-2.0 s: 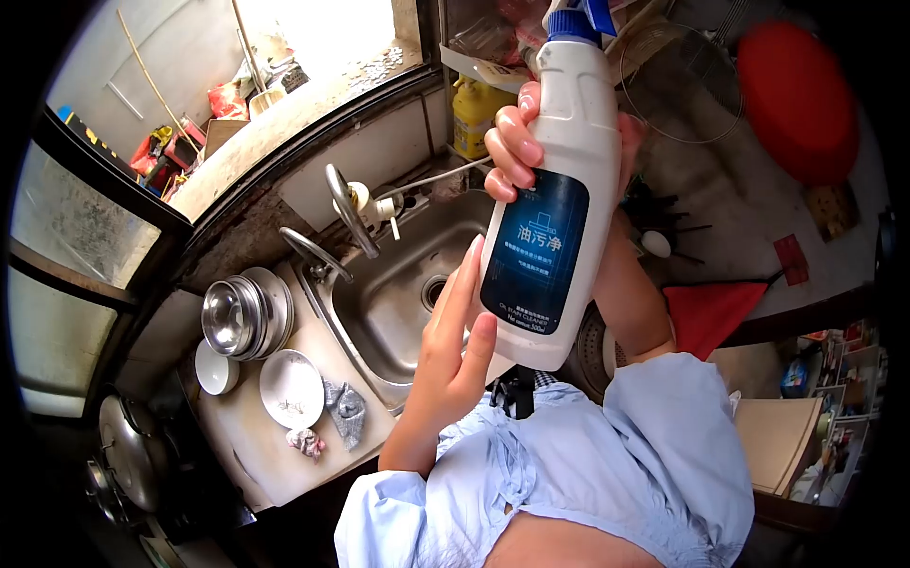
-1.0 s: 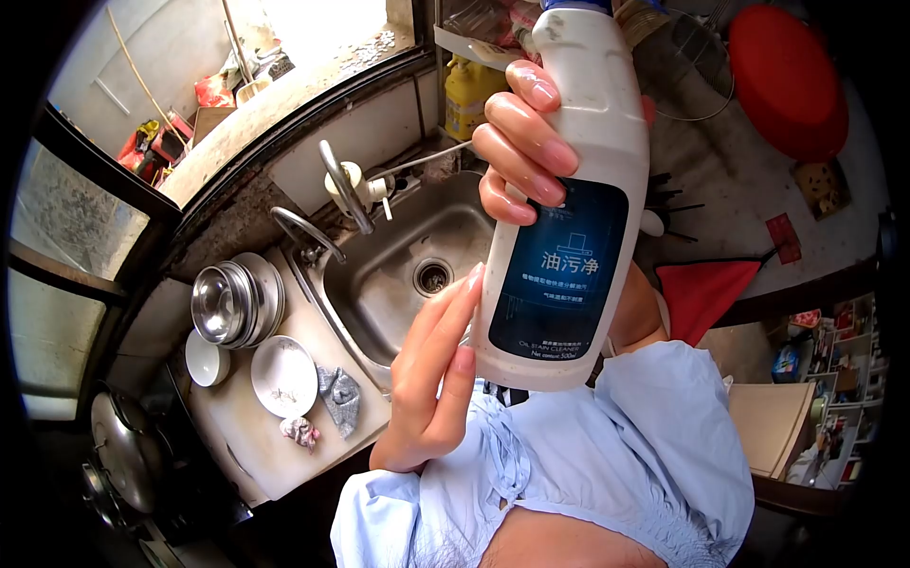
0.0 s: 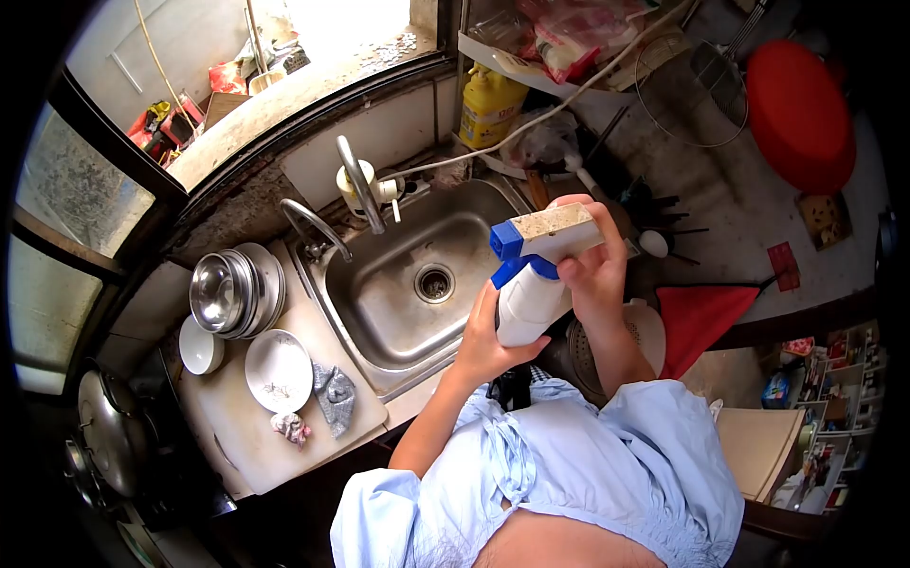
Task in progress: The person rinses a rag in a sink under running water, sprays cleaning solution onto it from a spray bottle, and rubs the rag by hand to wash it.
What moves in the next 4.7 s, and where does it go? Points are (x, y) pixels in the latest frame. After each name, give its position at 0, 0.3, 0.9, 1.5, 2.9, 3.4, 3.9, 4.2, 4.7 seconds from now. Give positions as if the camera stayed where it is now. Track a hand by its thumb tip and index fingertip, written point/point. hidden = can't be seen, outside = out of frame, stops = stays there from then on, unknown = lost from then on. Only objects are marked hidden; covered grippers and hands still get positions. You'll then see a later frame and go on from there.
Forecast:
white spray bottle with blue nozzle: (533, 288) (530, 300) (507, 296) (502, 309) (502, 303) (519, 307) (517, 315) (512, 324) (501, 335)
right hand: (554, 265)/(564, 213) (542, 291)/(553, 221) (584, 255)/(535, 225) (544, 317)/(497, 220) (479, 309)/(468, 249) (486, 286)/(475, 264) (485, 294)/(476, 271) (481, 308)/(468, 279) (477, 310)/(465, 280)

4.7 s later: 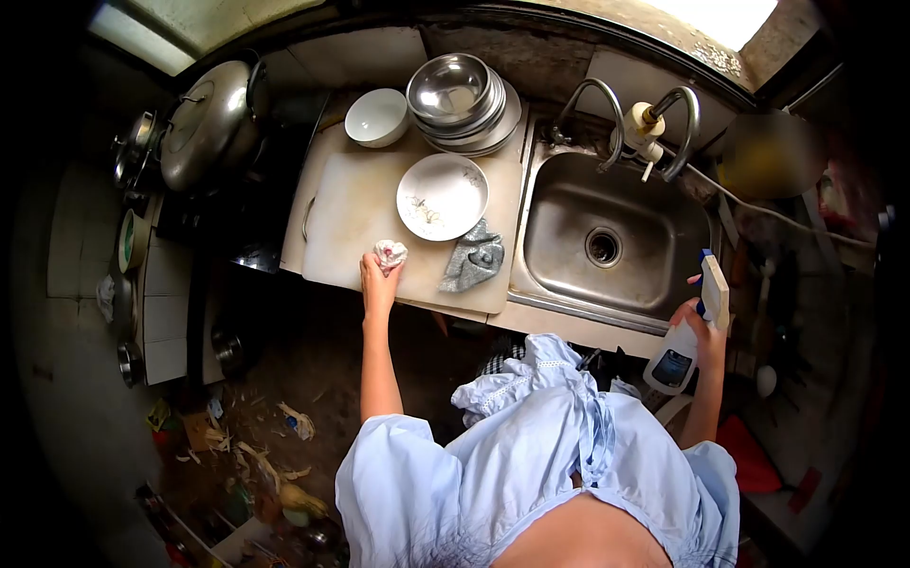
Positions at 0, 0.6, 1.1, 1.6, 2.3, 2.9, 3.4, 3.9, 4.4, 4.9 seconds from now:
white spray bottle with blue nozzle: (682, 338) (696, 349) (709, 352) (716, 352) (726, 354) (743, 383) (742, 377) (725, 365) stops
white rag with pink trim: (390, 256) (394, 258) (396, 277) (580, 250) (595, 255) (581, 233) (580, 271) (646, 270) (653, 286) (653, 288)
left hand: (398, 260)/(378, 256) (384, 252)/(375, 251) (366, 289)/(381, 266) (562, 257)/(586, 259) (585, 225)/(609, 237) (592, 193)/(590, 204) (587, 247)/(601, 249) (674, 282)/(680, 255) (687, 301)/(691, 264) (691, 302)/(695, 267)
right hand: (686, 305)/(694, 276) (699, 320)/(710, 291) (716, 325)/(725, 297) (729, 328)/(738, 303) (734, 331)/(745, 309) (758, 365)/(769, 344) (753, 360)/(765, 342) (717, 345)/(720, 302) (708, 343)/(703, 316) (710, 350)/(706, 318)

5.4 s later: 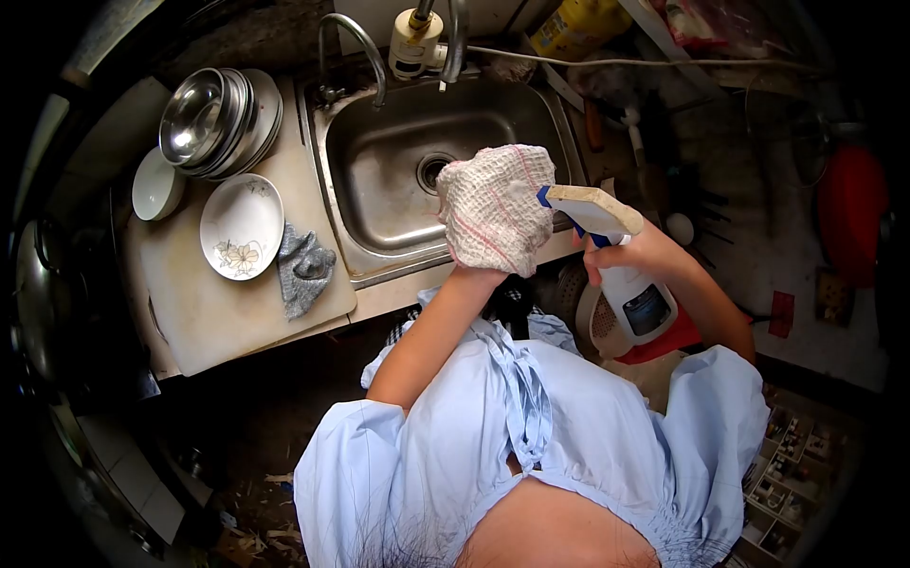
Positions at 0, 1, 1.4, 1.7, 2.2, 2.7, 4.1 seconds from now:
white spray bottle with blue nozzle: (624, 277) (628, 276) (626, 274) (628, 273) (626, 278) (626, 274) (199, 346)
white rag with pink trim: (496, 209) (499, 211) (500, 212) (501, 209) (500, 208) (498, 209) (386, 260)
right hand: (600, 264)/(575, 221) (604, 261)/(589, 237) (601, 259)/(580, 220) (605, 262)/(583, 222) (605, 266)/(586, 234) (604, 266)/(577, 227) (368, 198)/(361, 170)

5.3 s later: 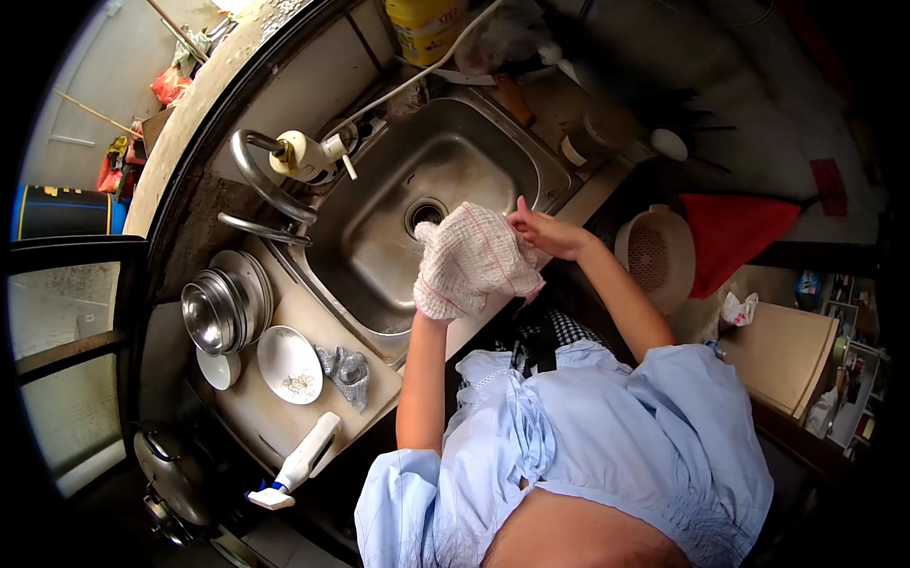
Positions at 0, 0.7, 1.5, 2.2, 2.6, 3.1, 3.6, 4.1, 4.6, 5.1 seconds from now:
white rag with pink trim: (473, 260) (536, 214) (503, 247) (425, 319) (485, 276) (478, 284) (409, 349) (483, 280) (516, 237) (412, 343)
left hand: (490, 268)/(480, 223) (560, 234)/(561, 203) (538, 260)/(529, 227) (467, 330)/(447, 306) (521, 277)/(493, 250) (480, 307)/(473, 286) (440, 359)/(405, 344) (511, 283)/(493, 263) (514, 251)/(491, 236) (416, 367)/(391, 353)
right hand: (521, 191)/(502, 209) (583, 240)/(583, 222) (509, 255)/(499, 230) (444, 349)/(419, 329) (533, 267)/(520, 262) (475, 295)/(461, 275) (410, 361)/(399, 344) (502, 271)/(485, 254) (528, 239)/(520, 213) (420, 369)/(403, 347)

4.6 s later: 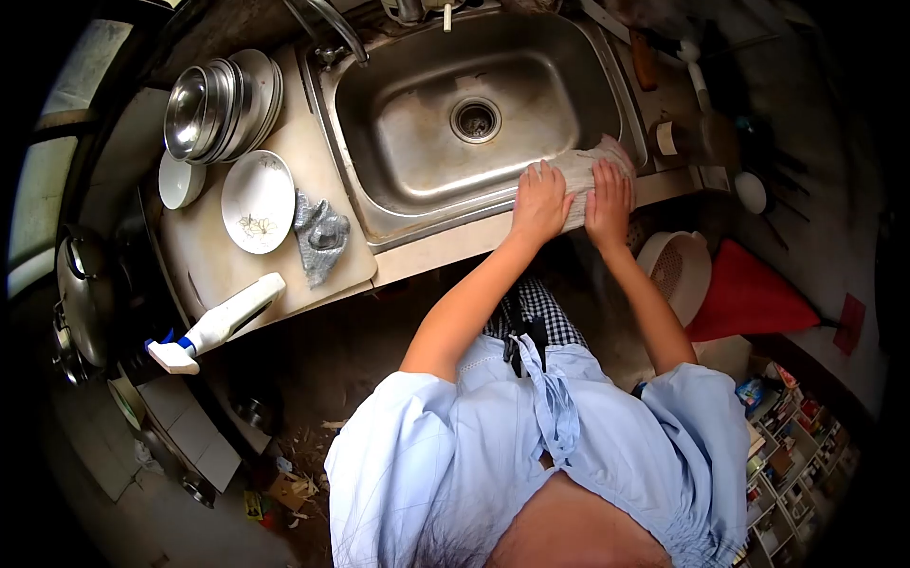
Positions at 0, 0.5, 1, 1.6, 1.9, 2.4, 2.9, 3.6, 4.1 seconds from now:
white rag with pink trim: (579, 182) (414, 231) (537, 205) (581, 185) (562, 198) (529, 96) (483, 119) (513, 88) (533, 139)
left hand: (569, 194)/(554, 166) (403, 261)/(385, 232) (529, 217)/(509, 184) (572, 182)/(558, 169) (527, 168)/(514, 161) (474, 98)/(492, 65) (438, 111)/(453, 83) (523, 92)/(517, 72) (531, 148)/(539, 142)
right hand: (589, 190)/(595, 162) (409, 265)/(404, 231) (546, 221)/(549, 187) (595, 179)/(598, 155) (595, 157)/(600, 145) (559, 77)/(564, 68) (520, 106)/(525, 103) (519, 100)/(521, 80) (530, 165)/(544, 150)

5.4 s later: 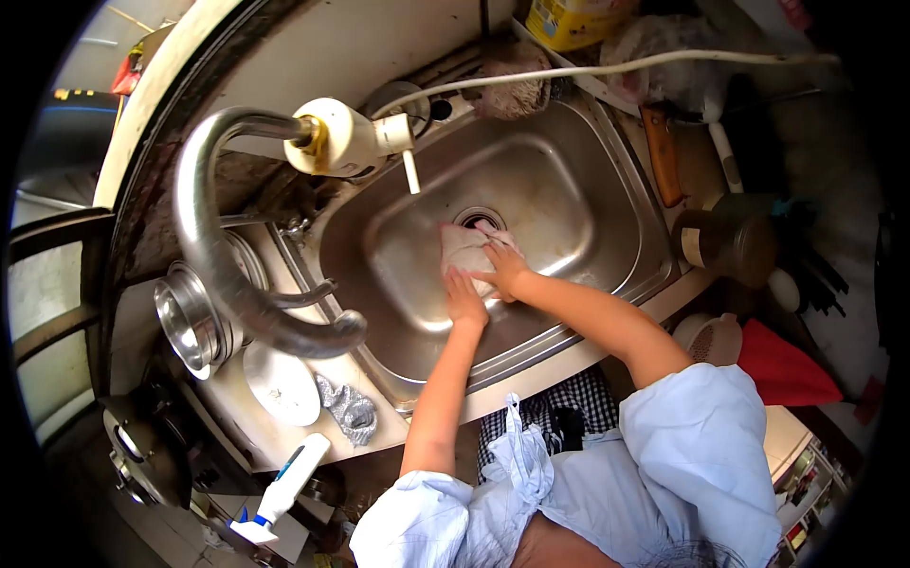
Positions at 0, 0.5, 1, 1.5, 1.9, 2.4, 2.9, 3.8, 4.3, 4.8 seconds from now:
white rag with pink trim: (473, 253) (507, 275) (461, 340) (462, 363) (369, 291) (419, 388) (337, 562) (259, 558) (244, 545) (241, 553)
left hand: (476, 292)/(459, 265) (496, 304)/(494, 300) (456, 355)/(453, 344) (481, 380)/(469, 369) (433, 484)/(426, 477) (417, 494)/(416, 485) (333, 560)/(319, 542) (242, 566)/(245, 567) (232, 559)/(234, 559) (221, 560)/(223, 559)
right hand: (491, 292)/(470, 267) (519, 308)/(514, 293) (464, 358)/(456, 331) (481, 368)/(476, 347) (358, 283)/(363, 283) (406, 377)/(405, 376) outside/(318, 550) (250, 533)/(246, 529) (239, 519)/(240, 518) (241, 539)/(231, 529)

